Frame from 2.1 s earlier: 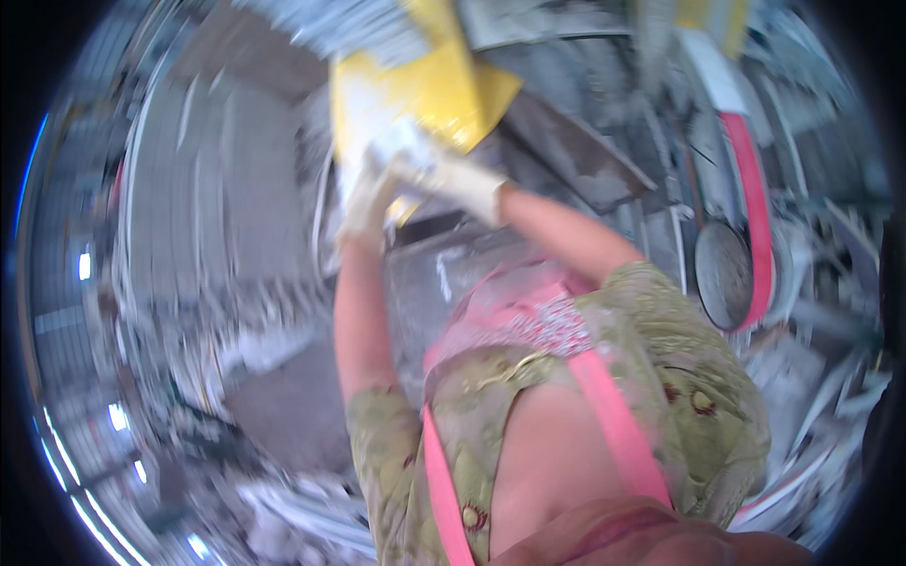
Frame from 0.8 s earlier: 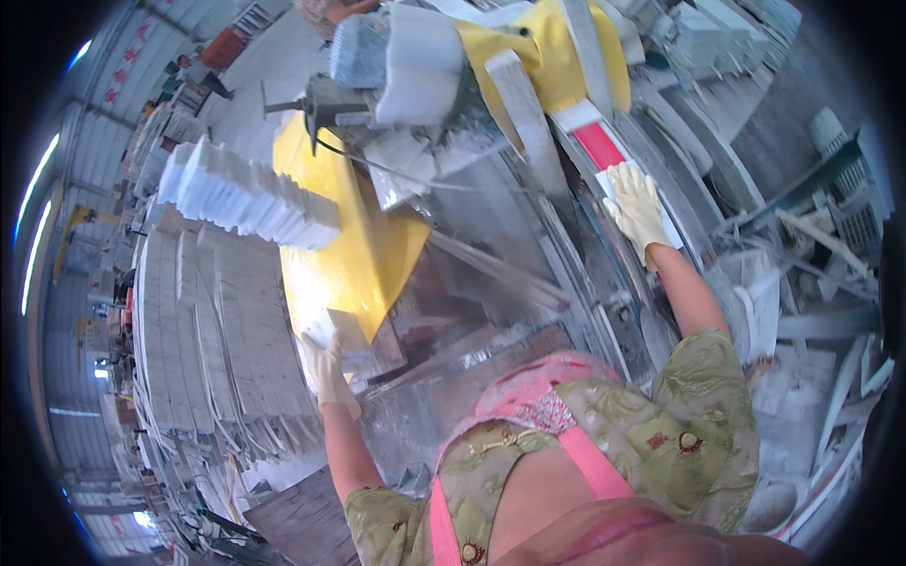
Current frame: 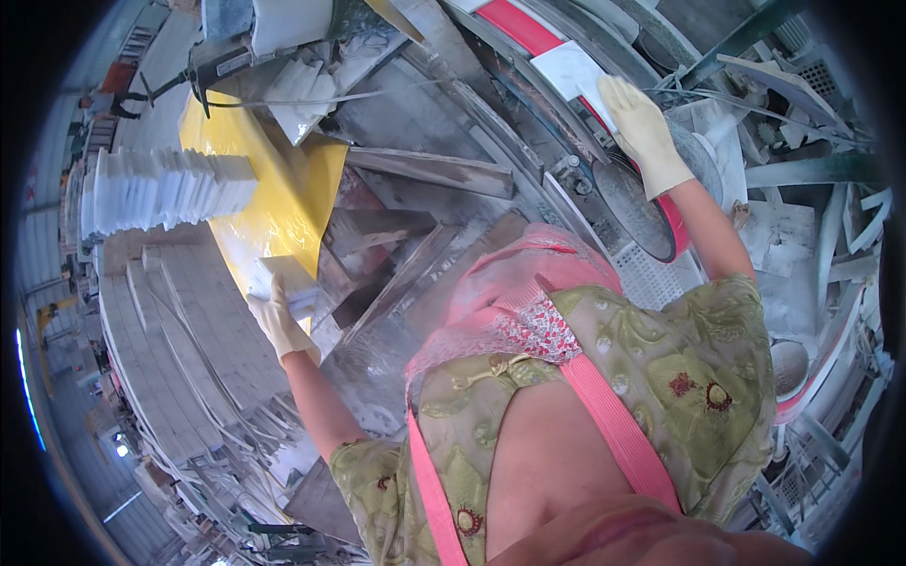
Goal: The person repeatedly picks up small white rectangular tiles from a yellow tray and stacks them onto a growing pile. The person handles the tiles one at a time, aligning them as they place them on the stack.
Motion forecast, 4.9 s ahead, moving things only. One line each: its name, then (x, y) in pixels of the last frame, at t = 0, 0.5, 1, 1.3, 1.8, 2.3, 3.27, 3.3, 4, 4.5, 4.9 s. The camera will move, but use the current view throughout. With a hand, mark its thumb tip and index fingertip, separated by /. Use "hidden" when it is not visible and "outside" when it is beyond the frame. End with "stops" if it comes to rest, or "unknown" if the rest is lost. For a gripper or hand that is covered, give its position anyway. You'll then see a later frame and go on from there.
stack of white tiles: (286, 284) (285, 286) (268, 279) (277, 271) (284, 272) (290, 269) (296, 293) (295, 292) (300, 290) (289, 296) (289, 298)
small white tile: (602, 99) (569, 78) (531, 40) (318, 213) (294, 258) hidden hidden hidden hidden hidden hidden
left hand: (277, 271)/(257, 281) (278, 274)/(257, 284) (286, 271)/(264, 286) (292, 263)/(263, 287) (281, 262)/(270, 284) (306, 260)/(264, 293) (294, 306)/(281, 332) (295, 307)/(283, 332) (308, 305)/(291, 326) (322, 303)/(251, 312) (320, 298)/(256, 312)
right hand: (615, 112)/(597, 78) (592, 108)/(564, 52) (519, 56)/(531, 42) (318, 216)/(321, 215) (294, 295)/(288, 246) (320, 266)/(306, 234) (279, 271)/(273, 267) (280, 270)/(273, 266) (280, 275)/(278, 270) (265, 283)/(267, 287) (268, 285)/(266, 286)

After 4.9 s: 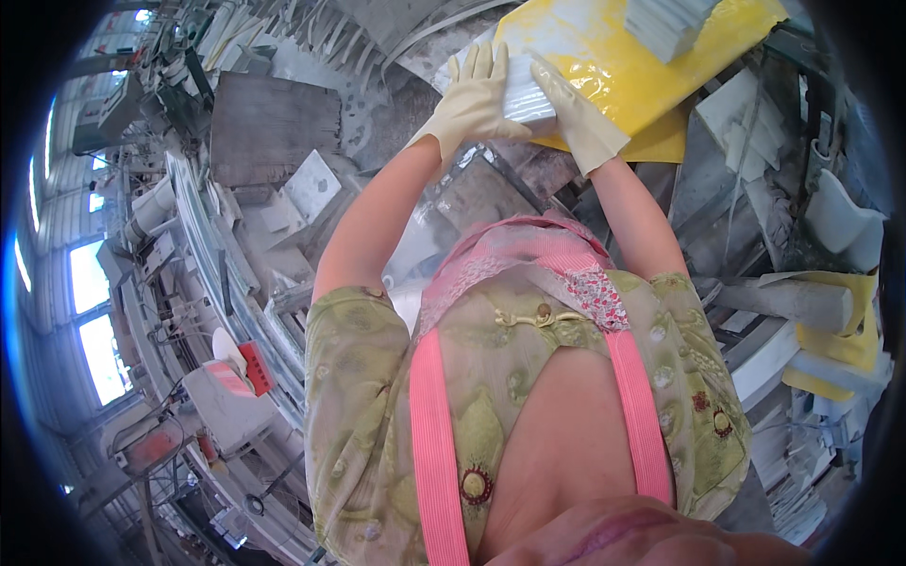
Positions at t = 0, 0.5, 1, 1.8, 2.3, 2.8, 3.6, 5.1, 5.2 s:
stack of white tiles: (518, 93) (524, 93) (507, 95) (397, 24) outside outside outside outside outside
left hand: (522, 137)/(494, 44) (525, 126)/(511, 53) (529, 144)/(520, 58) (421, 67)/outside (328, 1)/outside outside outside outside outside
right hand: (536, 70)/(528, 54) (535, 74)/(527, 58) (584, 125)/(584, 106) (491, 42)/(498, 32) outside outside outside outside outside

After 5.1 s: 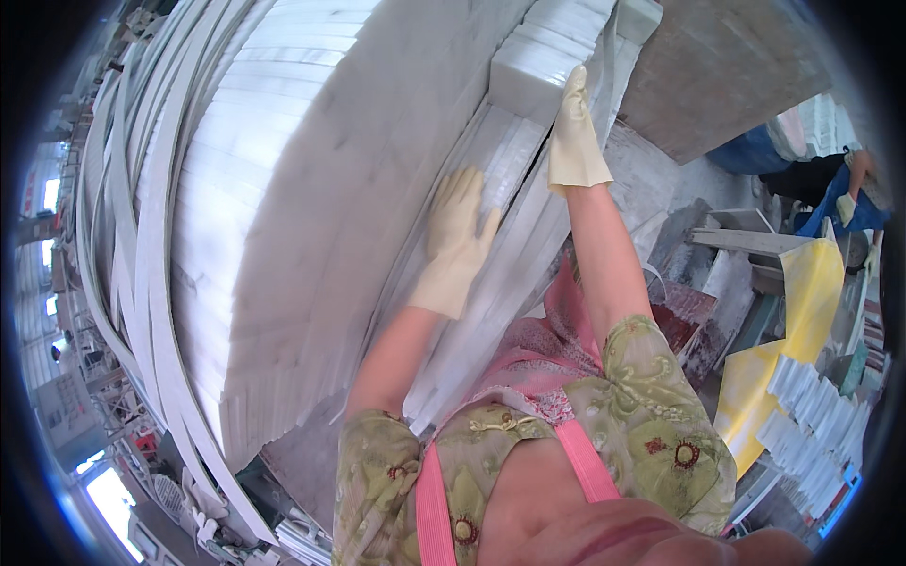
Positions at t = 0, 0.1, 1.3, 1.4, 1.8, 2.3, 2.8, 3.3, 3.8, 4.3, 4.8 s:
left hand: (494, 208)/(479, 173) (493, 207)/(478, 171) (497, 201)/(481, 167) (499, 205)/(484, 171) (496, 204)/(481, 170) (509, 187)/(503, 172) (493, 170)/(493, 157) (618, 485)/(613, 478) (686, 542)/(674, 541) (706, 522)/(700, 517) (714, 524)/(710, 518)
right hand: (595, 79)/(578, 80) (604, 74)/(583, 71) (552, 12)/outside (556, 12)/outside (617, 32)/(610, 37) (629, 419)/(642, 401) (576, 505)/(566, 505) (583, 511)/(576, 507) (632, 521)/(625, 516) (649, 539)/(646, 534) (707, 525)/(724, 521)

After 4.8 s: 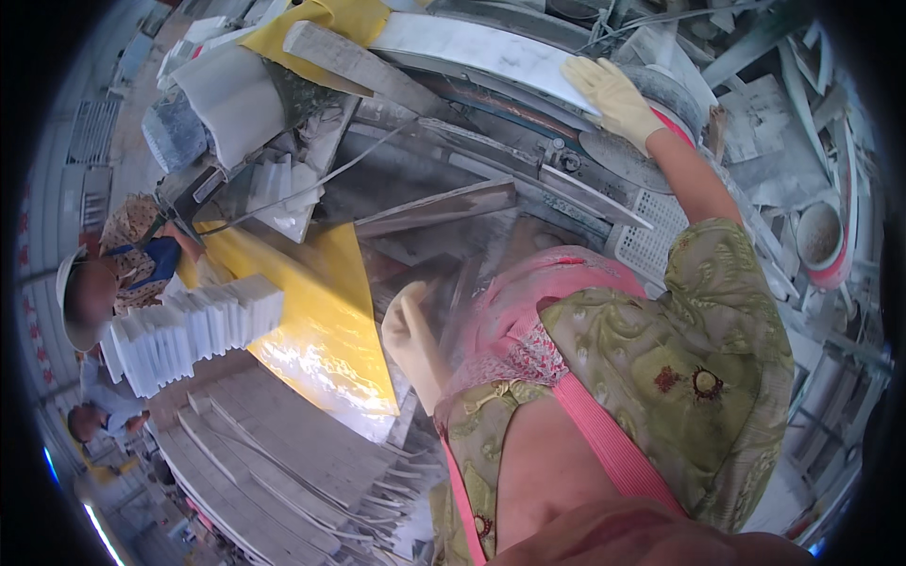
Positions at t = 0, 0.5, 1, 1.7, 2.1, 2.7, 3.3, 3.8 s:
stack of white tiles: (578, 85) (539, 73) (543, 47) (348, 377) (349, 379) (343, 388) (345, 387) (348, 376)
small white tile: hidden hidden hidden hidden (507, 60) (491, 49) (461, 46) (325, 307)
left hand: (405, 295)/(416, 288) (435, 240)/(443, 236) (431, 291)/(438, 285) (328, 363)/(338, 368) (332, 378)/(328, 376) (326, 381)/(326, 381) (336, 380)/(334, 381) (343, 374)/(336, 370)
right hand: (598, 105)/(572, 67) (560, 88)/(530, 61) (543, 57)/(536, 39) (348, 394)/(332, 375) (405, 201)/(386, 193) (512, 71)/(482, 47) (478, 53)/(444, 35) (330, 267)/(335, 270)

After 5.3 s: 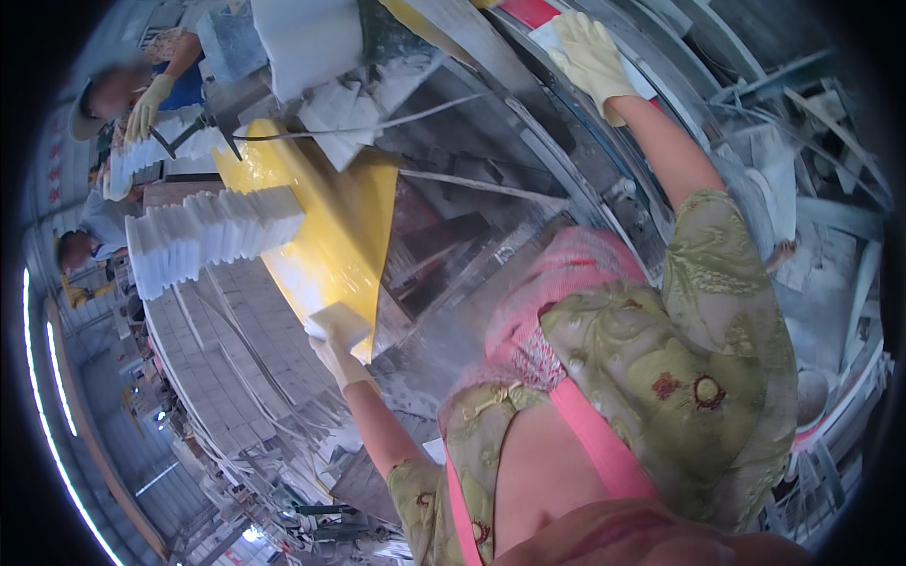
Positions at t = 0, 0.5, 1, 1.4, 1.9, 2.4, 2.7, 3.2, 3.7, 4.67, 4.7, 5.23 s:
small white tile: (558, 38) (684, 185) (668, 134) (638, 117) (625, 79) (328, 323) hidden hidden hidden hidden hidden hidden
small white tile: hidden hidden hidden hidden hidden hidden (526, 7) (526, 7) (521, 11) (641, 111) (643, 111) (640, 98)
left hand: (330, 322)/(312, 320) (328, 314)/(315, 313) (326, 314)/(318, 311) (328, 318)/(312, 314) (334, 304)/(316, 305) (340, 307)/(324, 299) (326, 307)/(326, 305) (335, 311)/(319, 315) (332, 320)/(316, 325) (331, 315)/(317, 317) stops
right hand: (554, 48)/(558, 18) (697, 210)/(680, 158) (677, 157)/(670, 117) (656, 144)/(642, 102) (610, 96)/(623, 76) (324, 336)/(320, 307) (359, 345)/(340, 305) (381, 333)/(359, 321) (512, 8)/outside (632, 167)/(613, 117) (639, 164)/(617, 115) (653, 124)/(656, 103)

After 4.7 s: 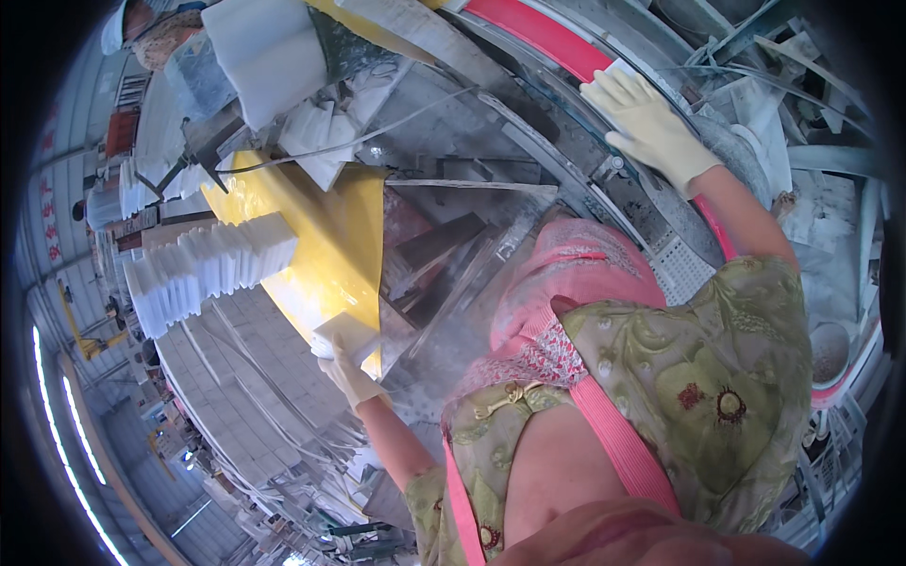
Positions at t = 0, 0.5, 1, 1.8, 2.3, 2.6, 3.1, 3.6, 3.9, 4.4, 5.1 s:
stack of white tiles: (344, 341) (344, 338) (327, 333) (344, 333) (345, 336) (344, 332) (336, 333) (336, 321) (345, 311) (347, 332) (351, 336)
small white tile: (614, 82) (610, 69) (329, 319) hidden hidden hidden hidden hidden hidden hidden hidden
small white tile: hidden hidden hidden (476, 1) (509, 19) (585, 64) (566, 51) (343, 287) (354, 303) hidden hidden
left hand: (335, 333)/(324, 338) (333, 333)/(327, 333) (324, 335)/(328, 334) (335, 336)/(322, 344) (336, 335)/(319, 347) (337, 333)/(326, 342) (335, 327)/(321, 331) (339, 317)/(326, 334) (340, 308)/(333, 325) (368, 334)/(313, 334) (349, 359)/(350, 354)
right hand: (621, 137)/(589, 90) (627, 93)/(627, 72) (335, 321)/(314, 304) (489, 11)/outside (509, 39)/(516, 3) (609, 103)/(596, 63) (573, 66)/(574, 45) (340, 297)/(341, 283) (369, 335)/(343, 289) (379, 350)/(373, 323) (322, 331)/(300, 318)

